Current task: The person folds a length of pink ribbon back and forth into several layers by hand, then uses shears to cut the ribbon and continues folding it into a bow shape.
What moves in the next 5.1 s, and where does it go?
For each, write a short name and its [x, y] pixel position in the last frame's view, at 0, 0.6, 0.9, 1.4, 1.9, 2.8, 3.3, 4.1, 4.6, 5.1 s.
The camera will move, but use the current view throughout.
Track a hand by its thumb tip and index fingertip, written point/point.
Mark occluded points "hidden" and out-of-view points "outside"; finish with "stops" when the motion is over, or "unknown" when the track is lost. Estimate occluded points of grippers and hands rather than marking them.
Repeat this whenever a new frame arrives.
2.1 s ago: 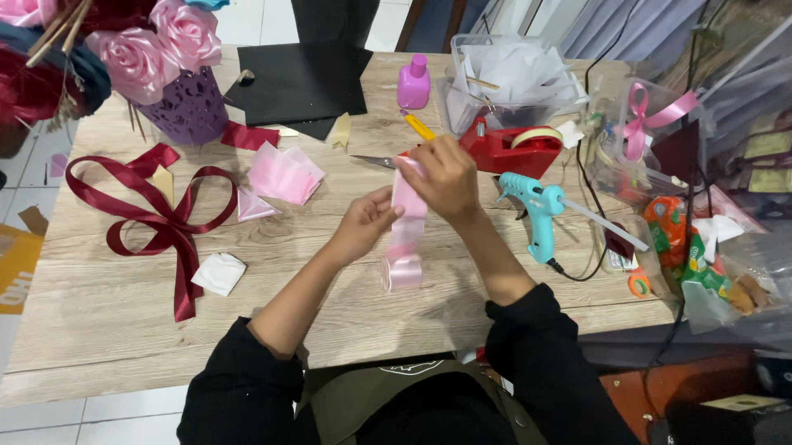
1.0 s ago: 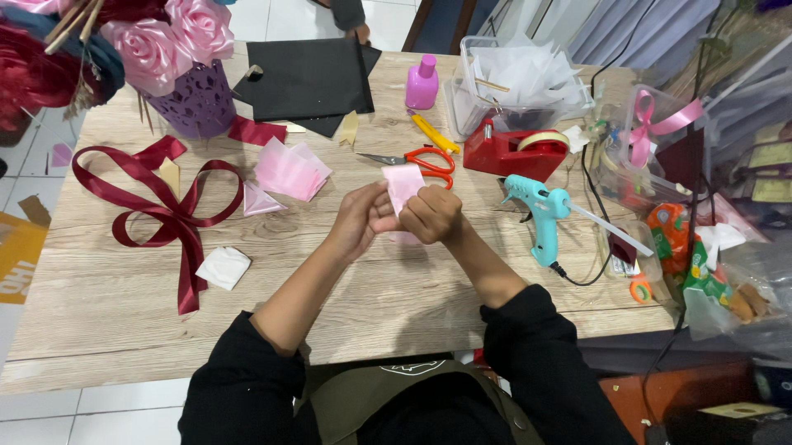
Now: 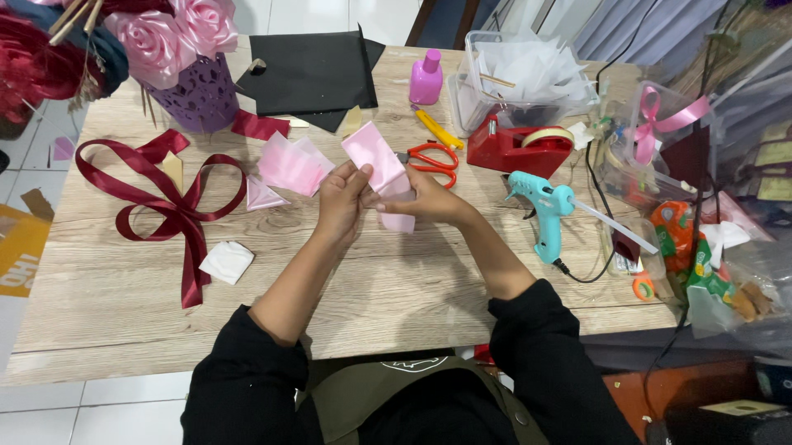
pink satin ribbon: [376, 161] [333, 144] [323, 141] [310, 135] [308, 133] [290, 132] [356, 153] [382, 170] [383, 188] [386, 204]
translucent plastic ribbon spool: [397, 216] [400, 205] [399, 204] [403, 206] [431, 191] [456, 137] [418, 134] [410, 126] stops
left hand: [368, 170]/[369, 165] [323, 147]/[324, 147] [312, 148]/[311, 144] [298, 143]/[293, 135] [294, 145]/[287, 136] [280, 140]/[270, 130] [345, 159]/[340, 140] [375, 172]/[377, 160] [379, 186]/[378, 182] [376, 182]/[388, 184]
right hand: [379, 211]/[382, 179] [381, 231]/[366, 150] [391, 229]/[383, 195] [402, 223]/[390, 203] [422, 202]/[416, 171] [449, 133]/[470, 119] [414, 154]/[421, 119] [393, 184]/[395, 175] [394, 187]/[397, 179] [403, 189]/[400, 189]

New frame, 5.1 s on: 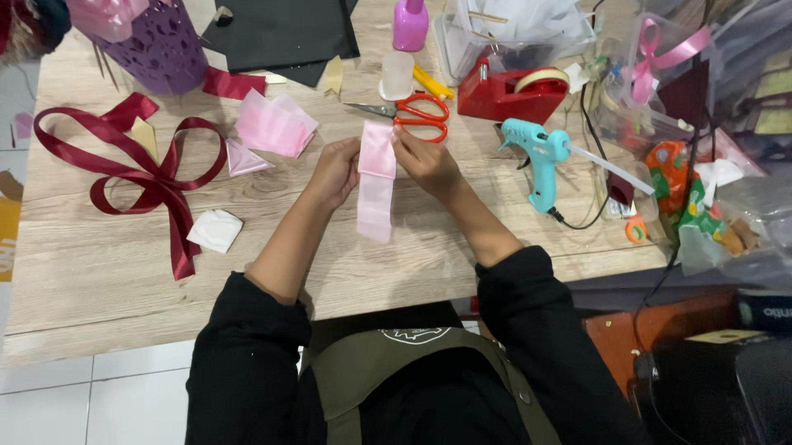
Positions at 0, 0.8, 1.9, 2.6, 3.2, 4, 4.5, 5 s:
pink satin ribbon: [377, 161] [386, 136] [386, 150] [377, 133] [386, 162] [362, 127] [345, 122] [354, 126]
orange-handled shears: [405, 115] [405, 115] [405, 115] [405, 115] [405, 115] [422, 155] [421, 149] [412, 151]
left hand: [365, 138]/[378, 140] [389, 150]/[385, 135] [386, 159]/[388, 147] [378, 144]/[377, 154] [389, 166]/[384, 158] [367, 121]/[368, 97] [345, 115]/[346, 88] [357, 117]/[357, 94]
right hand: [394, 143]/[391, 143] [393, 153]/[394, 144] [408, 134]/[399, 130] [394, 145]/[388, 144] [413, 138]/[410, 141] [421, 165]/[419, 147] [404, 162]/[400, 147] [397, 165]/[393, 152]

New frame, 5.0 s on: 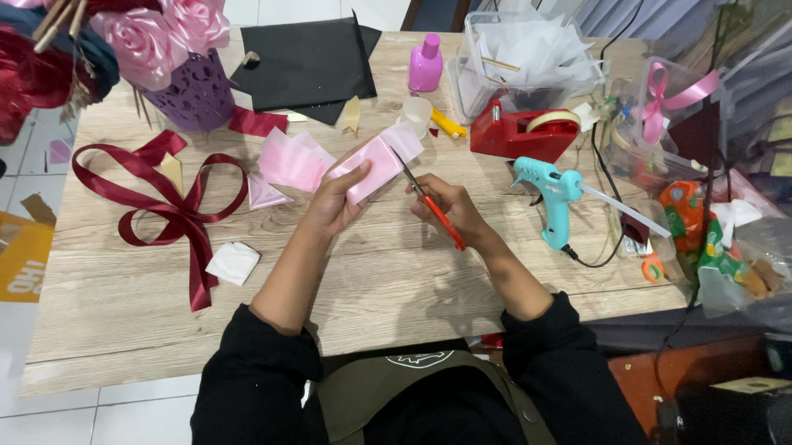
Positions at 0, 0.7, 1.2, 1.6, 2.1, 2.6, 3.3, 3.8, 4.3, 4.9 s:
left hand: [373, 160]/[374, 137] [370, 161]/[371, 139] [374, 167]/[376, 147] [373, 166]/[376, 146] [375, 166]/[378, 145] [383, 170]/[389, 146] [380, 170]/[385, 146] [382, 176]/[386, 151] stops
right hand: [410, 206]/[407, 192] [411, 202]/[407, 196] [412, 197]/[409, 196] [409, 196]/[408, 200] [408, 200]/[405, 195] [408, 194]/[408, 198] [410, 193]/[417, 206] [411, 194]/[419, 210] stops

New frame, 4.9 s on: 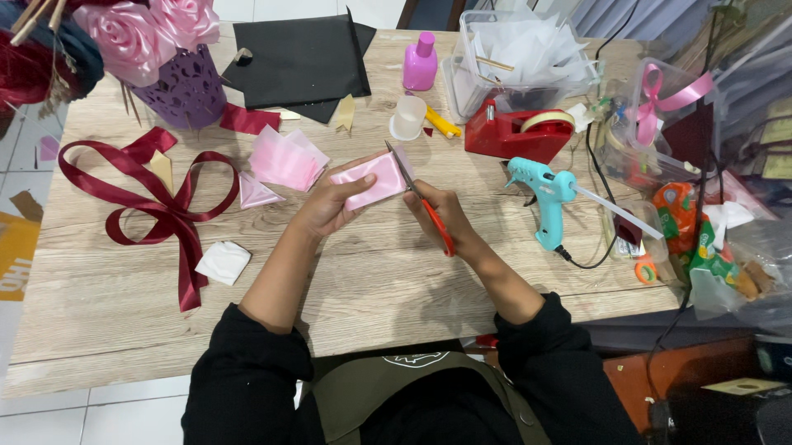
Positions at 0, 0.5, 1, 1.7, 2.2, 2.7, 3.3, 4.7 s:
pink satin ribbon: [374, 180] [374, 184] [368, 178] [383, 180] [395, 154] [390, 144] [398, 149] [403, 163]
orange-handled shears: [423, 203] [423, 204] [438, 183] [467, 200] stops
left hand: [375, 177]/[382, 151] [379, 180]/[387, 154] [376, 178]/[388, 152] [390, 178]/[391, 169] [387, 170]/[398, 158] [381, 160]/[385, 160] [392, 166]/[389, 169] [387, 176]/[393, 176]
right hand: [406, 193]/[414, 213] [404, 199]/[410, 211] [428, 191]/[447, 166] [394, 201]/[400, 168] [391, 183]/[415, 162] [381, 171]/[394, 154] [390, 179]/[407, 155] [423, 164]/[419, 134]

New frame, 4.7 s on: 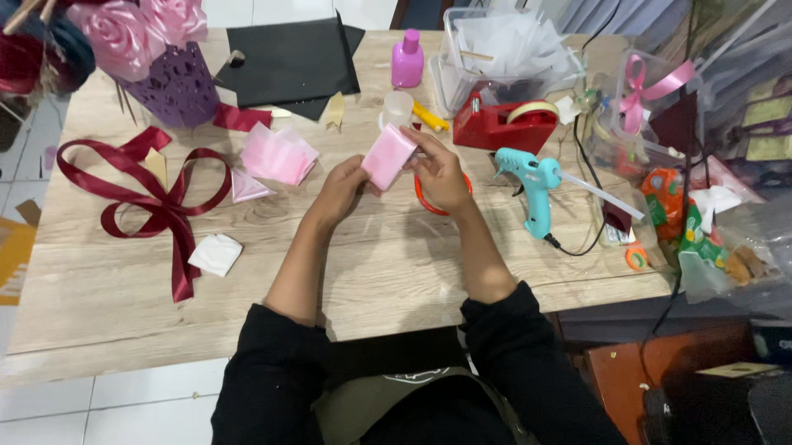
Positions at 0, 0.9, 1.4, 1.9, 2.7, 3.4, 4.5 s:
pink satin ribbon: [389, 157] [372, 163] [366, 161] [366, 164] [366, 169] [385, 160] [384, 161]
left hand: [374, 171]/[380, 171] [351, 162]/[352, 156] [342, 167]/[343, 149] [344, 166]/[342, 151] [347, 168]/[345, 150] [379, 164]/[376, 148] [388, 171]/[380, 177]
right hand: [408, 158]/[403, 128] [383, 181]/[390, 138] [380, 177]/[388, 146] [380, 182]/[396, 142] [380, 191]/[400, 153] [378, 175]/[392, 142] [373, 177]/[386, 158]

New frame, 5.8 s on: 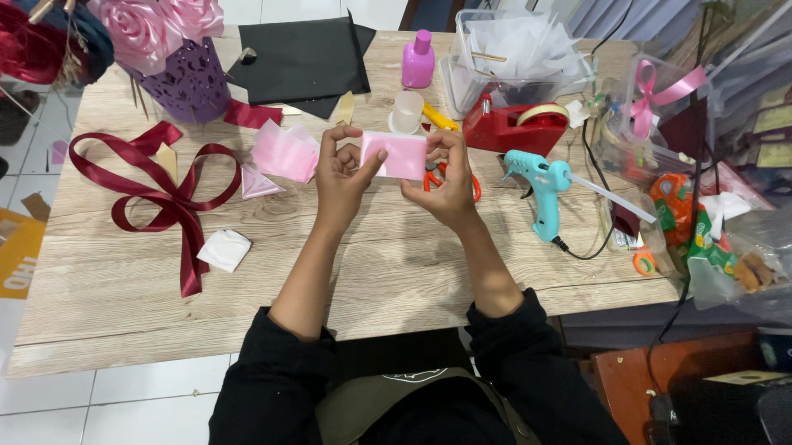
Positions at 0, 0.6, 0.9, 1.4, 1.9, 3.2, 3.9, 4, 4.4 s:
pink satin ribbon: [394, 156] [394, 158] [392, 159] [393, 158] [391, 158] [379, 197] [375, 201] [375, 200] [381, 198]
left hand: [382, 150]/[355, 131] [384, 154]/[359, 137] [381, 154]/[357, 139] [380, 152]/[356, 139] [377, 151]/[356, 136] [386, 161]/[384, 153] [388, 174]/[382, 147] [385, 170]/[374, 141] [396, 167]/[374, 135]
right hand: [401, 180]/[431, 140] [403, 182]/[431, 141] [399, 184]/[427, 143] [401, 181]/[430, 142] [395, 183]/[421, 141] [396, 177]/[398, 166] [394, 182]/[396, 173] [397, 177]/[397, 167] [398, 176]/[399, 166]

